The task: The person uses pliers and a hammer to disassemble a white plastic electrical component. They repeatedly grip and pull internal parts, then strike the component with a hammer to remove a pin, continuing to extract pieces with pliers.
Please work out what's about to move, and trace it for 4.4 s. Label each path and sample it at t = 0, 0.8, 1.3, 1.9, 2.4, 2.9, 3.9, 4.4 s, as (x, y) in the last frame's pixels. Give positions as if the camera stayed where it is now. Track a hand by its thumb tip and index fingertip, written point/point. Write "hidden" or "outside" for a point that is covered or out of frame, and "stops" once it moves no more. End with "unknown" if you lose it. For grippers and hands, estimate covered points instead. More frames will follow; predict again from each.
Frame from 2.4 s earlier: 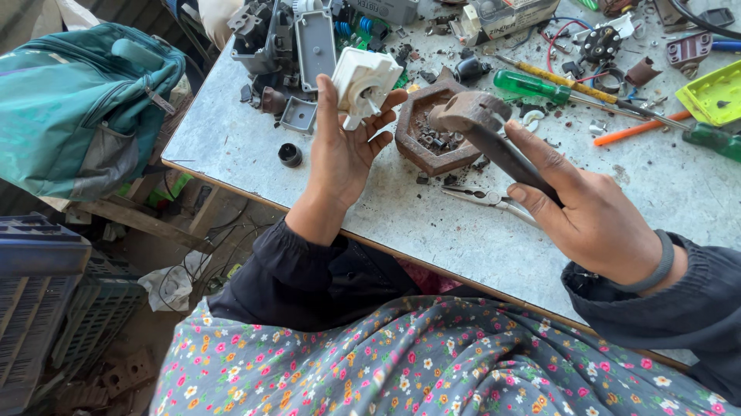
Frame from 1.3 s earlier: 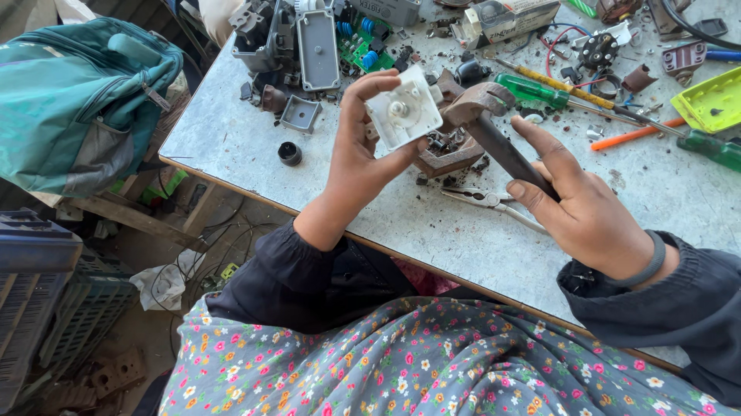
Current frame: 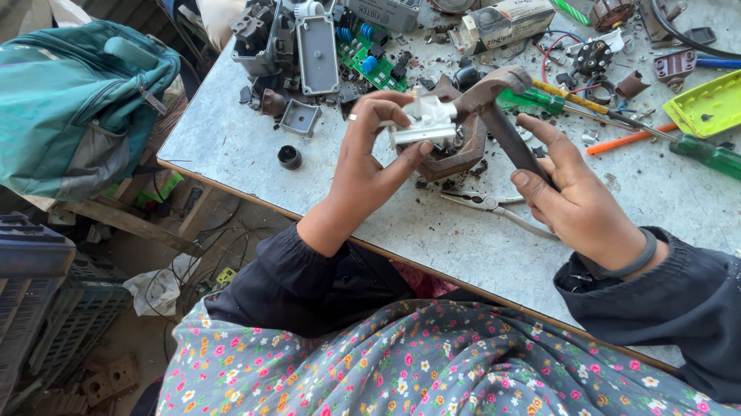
white plastic electrical component: (425, 119) (417, 127) (420, 128) (427, 125) (425, 123) (429, 122) (478, 182) (484, 181)
claw hammer with dark handle: (515, 146) (517, 145) (522, 134) (529, 137) (616, 98) (598, 102) (521, 103) (521, 103)
left hand: (432, 145)/(404, 120) (439, 161)/(418, 99) (436, 159)/(408, 80) (437, 154)/(419, 91) (436, 154)/(394, 82) (440, 154)/(400, 68) (467, 223)/(479, 151) (477, 222)/(478, 143)
right hand: (517, 183)/(519, 123) (516, 178)/(517, 122) (525, 175)/(528, 115) (534, 173)/(534, 105) (581, 150)/(614, 67) (569, 142)/(577, 83) (499, 221)/(494, 169) (512, 219)/(491, 149)

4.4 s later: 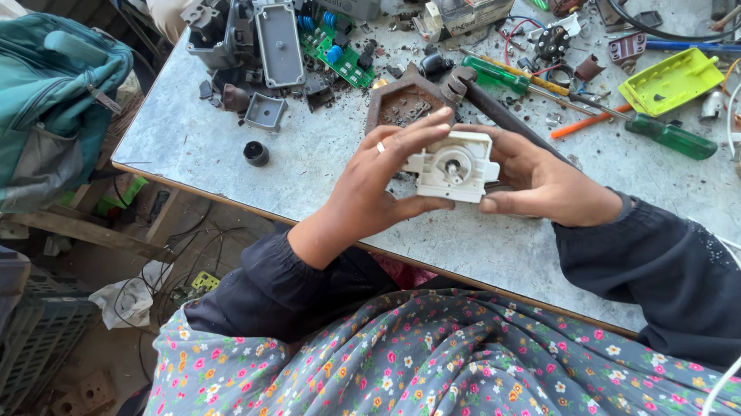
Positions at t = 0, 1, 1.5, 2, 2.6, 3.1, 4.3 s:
white plastic electrical component: (453, 168) (514, 85) (497, 123) (505, 118) (552, 107) (538, 124) (487, 139)
metal needle-nose pliers: (471, 190) (471, 190) (491, 199) (476, 169) (454, 154) (438, 174) (420, 162)
left hand: (447, 209)/(445, 128) (450, 197)/(442, 122) (449, 207)/(479, 183) (488, 217)/(478, 183) (444, 179)/(434, 165) (444, 194)/(417, 186) (432, 182)/(422, 173)
right hand: (481, 205)/(458, 134) (542, 105)/(517, 94) (520, 134)/(515, 117) (544, 126)/(527, 113) (605, 112)/(551, 97) (584, 109)/(533, 123) (543, 133)/(503, 114)

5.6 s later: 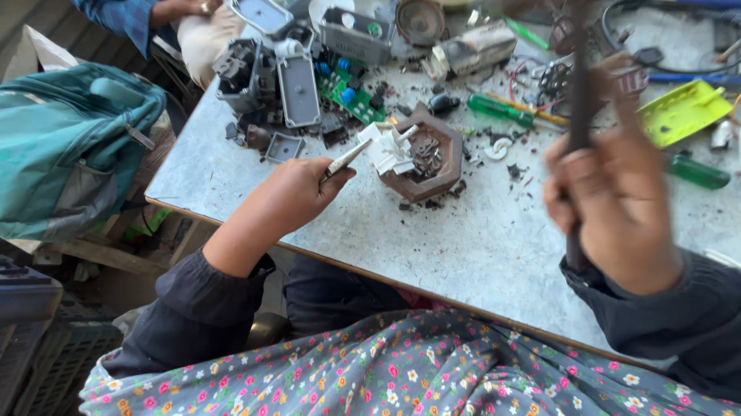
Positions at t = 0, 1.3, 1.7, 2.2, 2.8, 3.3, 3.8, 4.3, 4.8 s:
white plastic electrical component: (389, 148) (389, 138) (399, 148) (401, 148) (432, 164) (453, 179) (460, 199) (466, 196) (478, 195)
claw hammer with dark handle: (579, 110) (472, 156) (484, 130) (483, 145) (488, 157) stops
metal needle-nose pliers: (336, 166) (344, 181) (349, 185) (352, 181) (383, 198) (392, 212) (398, 215) (402, 212) (387, 203)
left hand: (350, 175)/(337, 178) (344, 190)/(327, 191) (349, 193)/(328, 194) (350, 189)/(331, 190) (388, 213)/(366, 207) (395, 227)/(387, 202) (402, 228)/(400, 206) (393, 225)/(399, 201) (381, 216)/(379, 199)
right hand: (552, 171)/(582, 96) (491, 192)/(482, 131) (501, 168)/(493, 113) (495, 179)/(485, 124) (455, 224)/(455, 158) (471, 213)/(459, 170) (460, 229)/(472, 194) (461, 230)/(463, 207) (455, 233)/(467, 190)

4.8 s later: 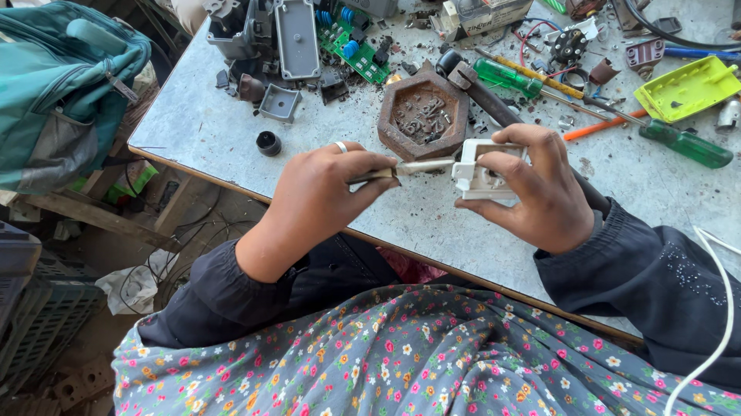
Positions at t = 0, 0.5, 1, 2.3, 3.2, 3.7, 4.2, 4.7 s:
white plastic electrical component: (489, 170) (489, 173) (486, 172) (408, 100) (463, 47) (501, 11) stops
claw hammer with dark handle: (512, 122) (512, 122) (512, 122) (518, 89) (455, 157) (566, 108) (524, 126) (524, 126)
metal needle-nose pliers: (399, 170) (405, 182) (407, 186) (348, 139) (344, 142) (322, 115) (338, 122) (353, 124)
left hand: (392, 183)/(391, 165) (399, 199)/(401, 172) (410, 202)/(388, 179) (356, 152)/(330, 162) (353, 161)/(320, 168) (324, 135)/(309, 112) (342, 138)/(340, 113) (347, 139)/(355, 105)
right hand: (465, 207)/(484, 161) (465, 202)/(470, 173) (467, 193)/(459, 185) (544, 137)/(564, 70) (516, 195)/(513, 124) (564, 148)/(559, 85) (653, 209)/(663, 159) (520, 68)/(539, 6)

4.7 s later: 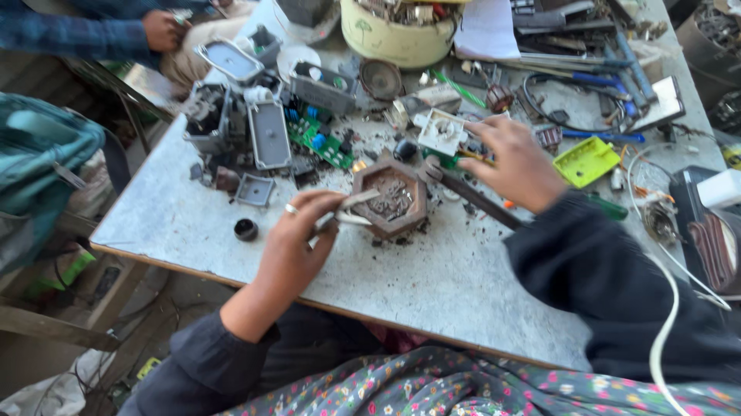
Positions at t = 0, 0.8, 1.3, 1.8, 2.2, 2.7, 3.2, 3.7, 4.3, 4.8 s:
white plastic electrical component: (442, 132) (431, 151) (397, 203) (393, 210) (394, 213) (375, 208) (374, 191) (375, 189) (375, 197) (378, 194)
claw hammer with dark handle: (484, 202) (484, 202) (484, 202) (484, 202) (484, 202) (471, 205) (464, 206) (453, 210) (434, 233) (443, 224)
metal needle-nose pliers: (338, 213) (320, 210) (340, 227) (346, 224) (349, 225) (335, 218) (327, 200) stops
left hand: (332, 225)/(341, 198) (332, 215)/(326, 188) (346, 244)/(343, 208) (335, 250)/(348, 194) (358, 241)/(351, 207) (335, 226)/(332, 242) (345, 226)/(322, 224) (334, 226)/(319, 225) (335, 227)/(320, 218) (333, 229)/(321, 219)
right hand: (461, 164)/(469, 123) (422, 180)/(441, 122) (394, 231)/(404, 173) (394, 231)/(395, 178) (393, 239)/(398, 183) (409, 248)/(409, 164) (478, 220)/(475, 188) (462, 233)/(464, 182) (446, 246)/(429, 201) (460, 234)/(458, 200)

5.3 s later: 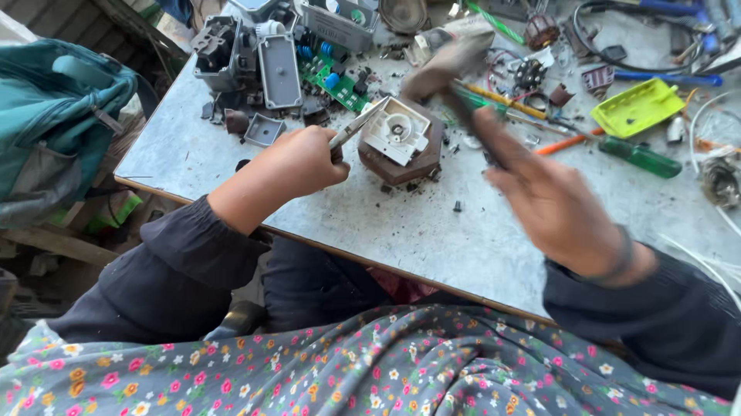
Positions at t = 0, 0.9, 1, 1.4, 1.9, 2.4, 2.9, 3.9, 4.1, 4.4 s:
white plastic electrical component: (397, 131) (401, 132) (402, 137) (401, 136) (402, 132) (395, 130) (394, 136) (344, 91) (349, 109) (372, 133)
claw hammer with dark handle: (480, 133) (494, 153) (569, 113) (496, 158) (513, 143) (485, 158) (526, 133) (521, 141) (526, 142) (530, 145)
metal needle-nose pliers: (343, 136) (349, 133) (349, 139) (347, 137) (346, 135) (343, 129) (342, 143) (329, 158) (339, 169) (350, 187)
left hand: (344, 172)/(331, 164) (348, 168)/(336, 158) (349, 172)/(336, 162) (347, 173)/(334, 166) (344, 171)/(333, 163) (344, 163)/(329, 154) (353, 170)/(335, 162) (347, 151)/(339, 176) (350, 167)/(338, 190) (365, 184)/(357, 207)
right hand: (500, 181)/(494, 123) (498, 193)/(491, 141) (547, 176)/(563, 105) (492, 196)/(488, 138) (501, 193)/(506, 136) (488, 196)/(488, 141) (513, 162)/(519, 102) (508, 168)/(507, 121) (504, 168)/(504, 123) (501, 171)/(501, 128)

